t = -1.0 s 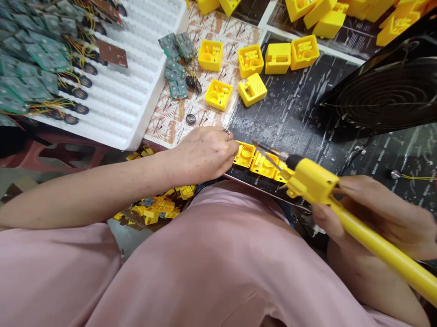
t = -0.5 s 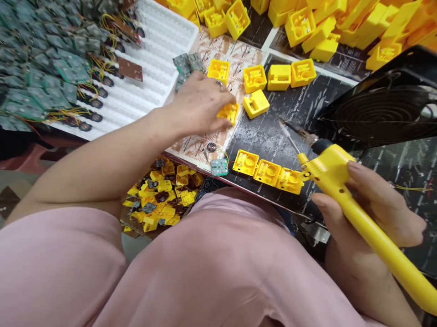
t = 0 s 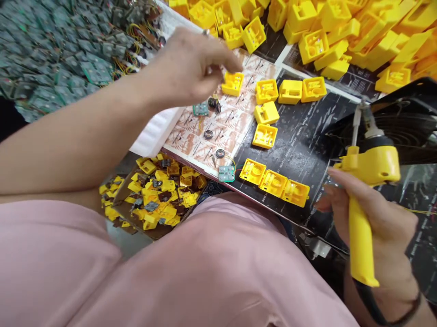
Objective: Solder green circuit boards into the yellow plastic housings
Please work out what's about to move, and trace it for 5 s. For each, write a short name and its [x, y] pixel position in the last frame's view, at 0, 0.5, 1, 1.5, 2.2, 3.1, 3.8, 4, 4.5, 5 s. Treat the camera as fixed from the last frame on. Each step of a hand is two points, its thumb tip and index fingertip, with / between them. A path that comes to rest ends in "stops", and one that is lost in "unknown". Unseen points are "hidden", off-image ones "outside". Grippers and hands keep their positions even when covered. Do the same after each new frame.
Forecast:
yellow soldering gun: [363, 191] [266, 140] [295, 149] [381, 199] [332, 211] hidden [358, 215] [347, 210] [356, 213] [358, 213]
yellow plastic housing: [265, 136] [260, 134] [266, 150] stops
green circuit board with wires: [201, 109] [201, 110] hidden hidden hidden hidden hidden [253, 139] [248, 135] hidden
left hand: [219, 84]/[236, 89] [200, 119]/[201, 122] [237, 136]/[243, 131] [244, 137]/[243, 140] [258, 139]/[253, 142] [259, 140]/[252, 141] [258, 126]/[255, 124] [259, 136]/[252, 137] [256, 140]/[251, 135] [255, 144]/[253, 149]
right hand: [323, 191]/[317, 174] [266, 140]/[253, 144] [266, 160]/[271, 144] [361, 203]/[416, 153] [296, 189]/[312, 197] unknown

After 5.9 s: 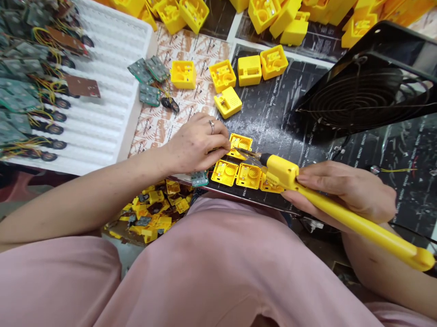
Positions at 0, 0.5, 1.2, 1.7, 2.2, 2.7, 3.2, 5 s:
yellow soldering gun: [321, 202] [328, 196] [316, 149] [257, 81] [275, 83] [269, 96] [281, 103] hidden
yellow plastic housing: [183, 74] [183, 74] [187, 78] [200, 104] [221, 106] [226, 112] [230, 131] [230, 131]
yellow plastic housing: [228, 102] [228, 102] [228, 102] [237, 101] [251, 116] [254, 116] [254, 127] [256, 126]
green circuit board with wires: [150, 94] [150, 94] [150, 94] [150, 94] [150, 94] [150, 94] [154, 97] [206, 140]
left hand: [226, 147]/[225, 151] [228, 146]/[226, 151] [189, 92]/[190, 77] [204, 115]/[200, 92] [223, 109]/[218, 95] [222, 107]/[224, 99] [163, 67]/[161, 60] [213, 123]/[215, 123]
right hand: [281, 193]/[289, 188] [300, 191]/[298, 190] [277, 151]/[271, 137] [232, 105]/[233, 94] [237, 112]/[253, 94] [248, 124]/[254, 101] [256, 126]/[254, 111] unknown

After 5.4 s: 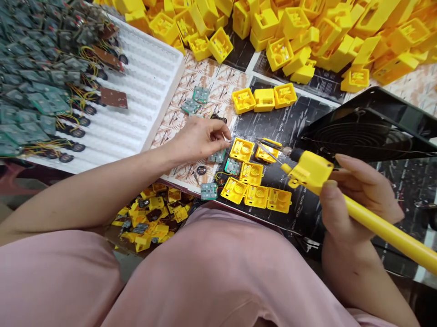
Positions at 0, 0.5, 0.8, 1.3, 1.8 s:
yellow soldering gun: [345, 202] [303, 202] [292, 199] [322, 201] [306, 200]
right hand: [308, 184]/[342, 159] [273, 188]/[287, 189] [265, 183]/[276, 192] [289, 185]/[302, 186] [272, 183]/[286, 190]

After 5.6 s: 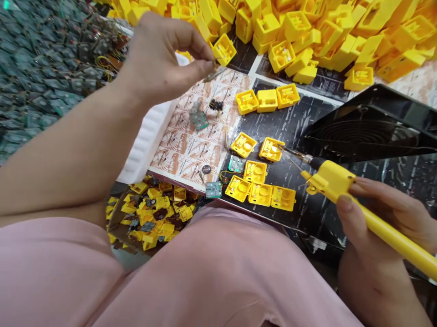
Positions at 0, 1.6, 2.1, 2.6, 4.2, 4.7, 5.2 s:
yellow soldering gun: [355, 207] [348, 264] [351, 267] [354, 270] hidden [356, 254] [364, 264]
green circuit board with wires: [212, 74] [236, 156] [236, 157] [235, 156] hidden [237, 160] hidden
left hand: [213, 59]/[208, 62] [247, 180]/[241, 181] [247, 180]/[245, 183] [245, 181]/[242, 183] [252, 183]/[240, 193] [240, 189]/[231, 191] [250, 180]/[242, 184]
right hand: [323, 195]/[347, 180] [313, 242]/[315, 245] unknown

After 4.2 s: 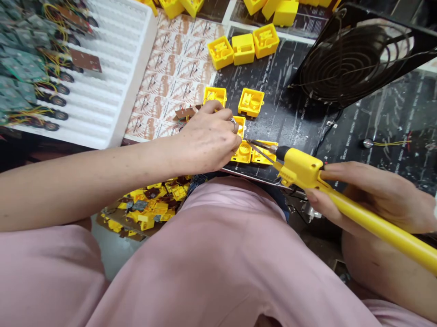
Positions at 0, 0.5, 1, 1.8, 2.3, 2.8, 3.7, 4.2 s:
yellow soldering gun: hidden [339, 196] [344, 198] [327, 200] [348, 201] [335, 179] [310, 154] [303, 156]
green circuit board with wires: hidden [208, 110] hidden hidden hidden hidden [201, 135] [201, 135]
left hand: [232, 142]/[221, 154] [217, 146]/[212, 154] [230, 138]/[224, 147] [229, 138]/[220, 147] [232, 139]/[223, 147] [232, 139]/[226, 148] [222, 96]/[225, 99] [175, 123]/[192, 115]

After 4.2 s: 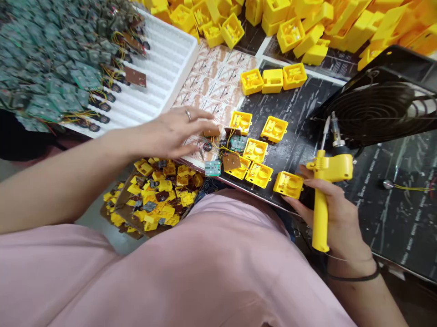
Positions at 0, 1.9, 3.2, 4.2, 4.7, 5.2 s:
yellow soldering gun: [323, 189] hidden [348, 198] [366, 196] [344, 192] [334, 191]
yellow plastic housing: [289, 184] [271, 169] stops
green circuit board with wires: [212, 131] hidden hidden [229, 135] hidden hidden
left hand: [203, 140]/[217, 132] [255, 130]/[255, 134] [259, 133]/[256, 134] [258, 117]/[259, 123] [261, 122]/[260, 126] [261, 123]/[259, 126]

